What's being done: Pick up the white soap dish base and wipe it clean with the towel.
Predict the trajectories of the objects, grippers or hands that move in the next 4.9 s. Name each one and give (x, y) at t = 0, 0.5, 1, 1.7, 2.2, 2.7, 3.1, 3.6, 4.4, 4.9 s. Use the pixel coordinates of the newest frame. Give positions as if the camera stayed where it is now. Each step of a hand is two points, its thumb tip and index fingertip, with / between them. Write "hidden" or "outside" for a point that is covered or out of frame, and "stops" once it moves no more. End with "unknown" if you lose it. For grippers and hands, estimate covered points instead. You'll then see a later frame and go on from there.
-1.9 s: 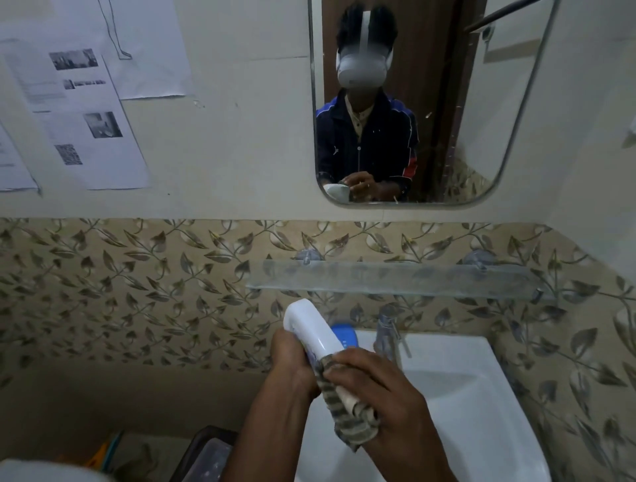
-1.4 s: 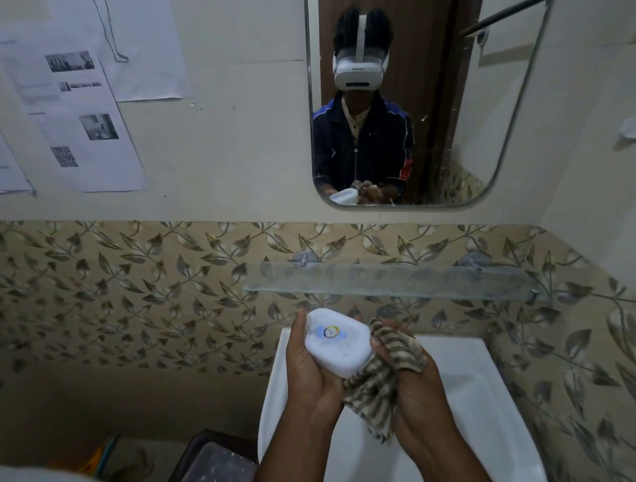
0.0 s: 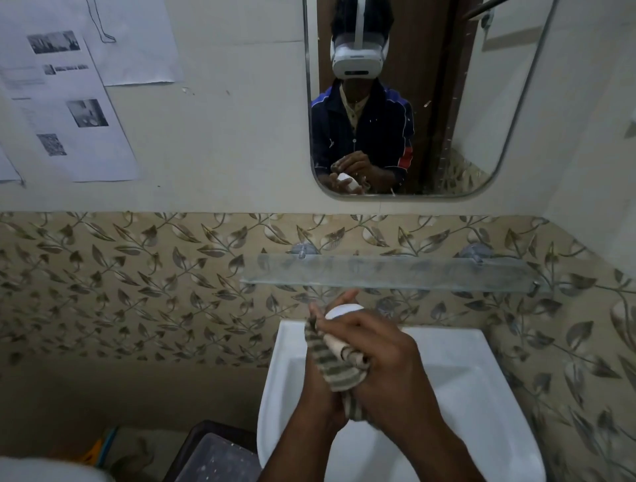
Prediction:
white soap dish cover: hidden hidden (362, 369) (334, 324) (338, 321) (348, 338) (348, 336) (355, 335) (395, 345) (449, 357)
checkered towel: hidden hidden (374, 328) (358, 401) (389, 366) (374, 388) (366, 391) (373, 387) (431, 374) (488, 388)

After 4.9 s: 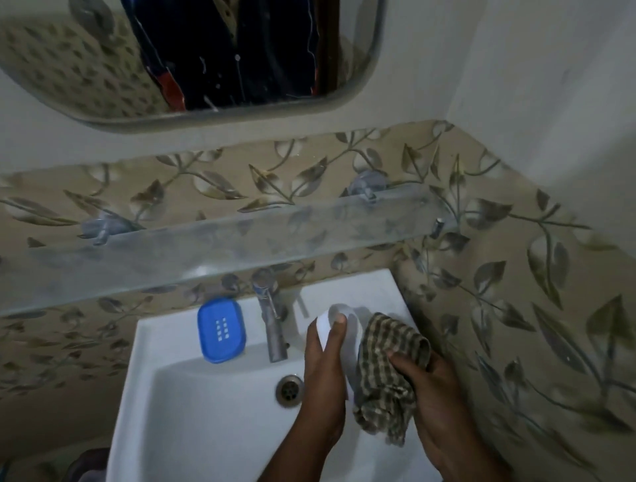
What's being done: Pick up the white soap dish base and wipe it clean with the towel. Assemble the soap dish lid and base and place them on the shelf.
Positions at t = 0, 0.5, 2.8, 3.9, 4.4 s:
white soap dish cover: (340, 343) (316, 308) (164, 384) (98, 414) (26, 469)
blue slotted soap dish tray: (221, 330) (221, 330) (221, 330) (136, 378) (45, 442)
checkered towel: (388, 376) (363, 339) (365, 296) stops
left hand: (342, 313)/(332, 304) (314, 289)/(301, 285) (112, 375)/(163, 350) (60, 384)/(124, 358) outside/(70, 334)
right hand: (386, 351)/(387, 336) (367, 321)/(369, 313) (216, 368)/(206, 382) (146, 436)/(158, 416) outside

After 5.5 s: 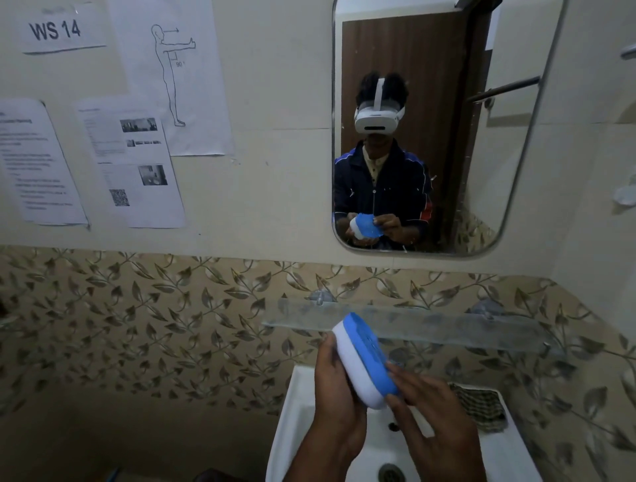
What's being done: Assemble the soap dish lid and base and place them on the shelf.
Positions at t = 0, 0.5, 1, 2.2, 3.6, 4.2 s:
white soap dish cover: (355, 368) (375, 385) (355, 389) (360, 390) (370, 385) (379, 397)
blue slotted soap dish tray: (371, 353) (396, 365) (376, 380) (357, 414) (350, 406) (386, 426)
left hand: (335, 332)/(365, 331) (353, 335)/(354, 346) (333, 334)/(328, 353) (331, 353)/(367, 362) (340, 340)/(359, 346) (374, 365)/(390, 374)
right hand: (389, 393)/(386, 367) (408, 393)/(404, 391) (386, 423)/(383, 412) (345, 431)/(370, 360) (364, 436)/(369, 373) (365, 428)/(369, 374)

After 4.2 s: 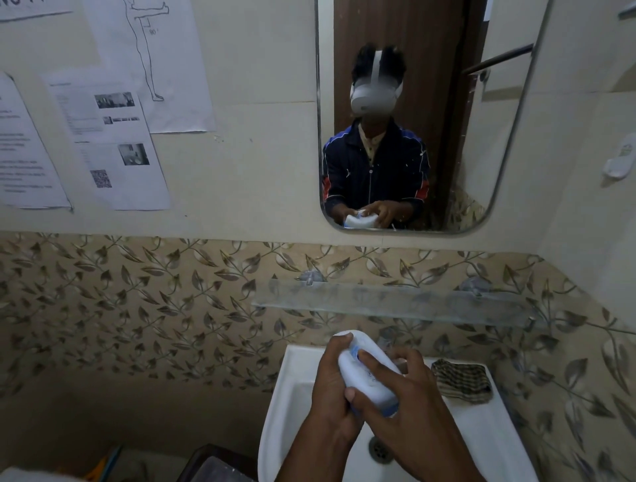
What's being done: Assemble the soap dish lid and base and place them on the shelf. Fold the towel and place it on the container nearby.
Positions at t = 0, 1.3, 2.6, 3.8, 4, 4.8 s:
white soap dish cover: (365, 372) (386, 312) (385, 290) stops
blue slotted soap dish tray: (370, 400) (384, 337) (384, 311) (377, 308) stops
left hand: (359, 342)/(375, 350) (360, 309)/(354, 304) (366, 292)/(358, 288) (451, 375)/(461, 374) (447, 381)/(458, 379) (450, 382)/(440, 371)
right hand: (347, 401)/(354, 350) (408, 336)/(419, 311) (405, 303)/(416, 289) (457, 362)/(457, 354) (456, 372)/(454, 364) (476, 386)/(484, 379)

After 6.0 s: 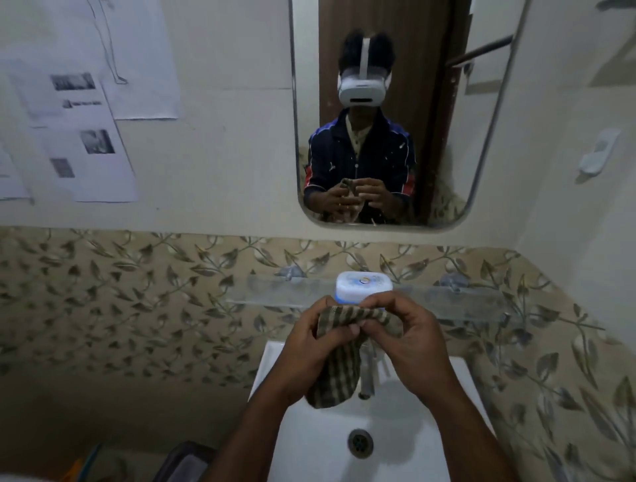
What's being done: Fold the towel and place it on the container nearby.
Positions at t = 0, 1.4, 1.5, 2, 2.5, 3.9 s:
checkered towel: (340, 353) (365, 327) (359, 328) (381, 346) (399, 382) (377, 354)
left hand: (357, 329)/(359, 313) (334, 293)/(333, 293) (333, 290)/(333, 289) (332, 323)/(357, 322) (375, 362)/(377, 363) (346, 327)/(345, 296)
right hand: (363, 322)/(361, 310) (401, 291)/(391, 285) (396, 289)/(392, 285) (399, 293)/(396, 304) (396, 313)/(384, 306) (388, 348)/(383, 303)

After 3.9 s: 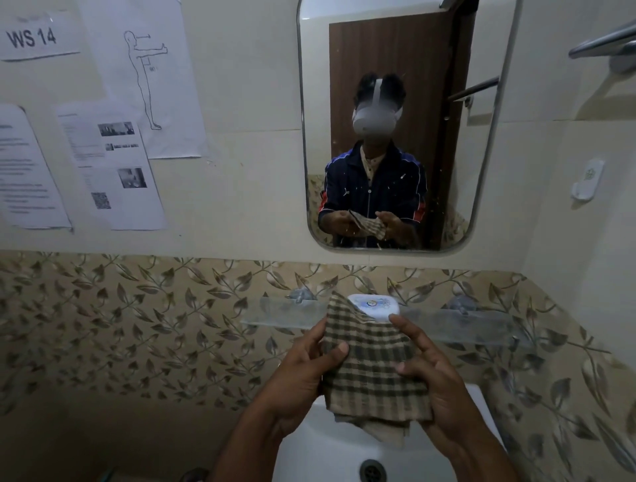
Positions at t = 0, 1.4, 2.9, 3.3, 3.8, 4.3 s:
checkered towel: (375, 370) (318, 360) (319, 395) (308, 366) (298, 370) (305, 354)
left hand: (349, 345)/(348, 316) (308, 341)/(313, 343) (335, 292)/(338, 289) (326, 279)/(329, 275) (294, 275)/(300, 266) (263, 268)/(266, 255)
right hand: (388, 367)/(384, 323) (324, 338)/(316, 319) (346, 384)/(344, 355) (331, 392)/(333, 376) (350, 396)/(360, 394) (376, 374)/(385, 363)

